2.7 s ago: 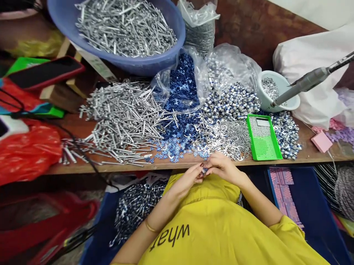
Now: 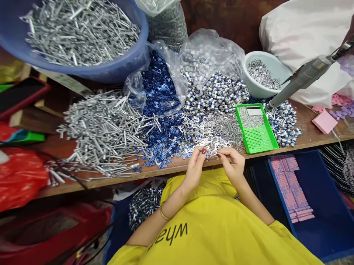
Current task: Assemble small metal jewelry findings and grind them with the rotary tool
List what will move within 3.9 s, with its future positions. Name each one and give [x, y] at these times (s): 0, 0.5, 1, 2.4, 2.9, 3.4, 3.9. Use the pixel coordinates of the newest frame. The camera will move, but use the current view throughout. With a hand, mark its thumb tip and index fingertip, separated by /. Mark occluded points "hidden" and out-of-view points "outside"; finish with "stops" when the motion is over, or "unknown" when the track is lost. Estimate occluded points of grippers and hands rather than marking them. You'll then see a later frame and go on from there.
small blue and silver bead assembly: [207, 152] [212, 160] [198, 146] [150, 162] [143, 165] [140, 168] [142, 171]
left hand: [205, 151]/[209, 153] [214, 156]/[216, 158] [199, 147]/[203, 148] [146, 164]/[157, 160] [138, 167]/[151, 162] [137, 170]/[150, 163] [138, 174]/[153, 167]
right hand: [219, 155]/[216, 156] [220, 151]/[218, 152] [227, 129]/[228, 130] [176, 144]/[177, 143] [180, 166]/[173, 165] [179, 165]/[171, 165] [171, 163]/[171, 161]

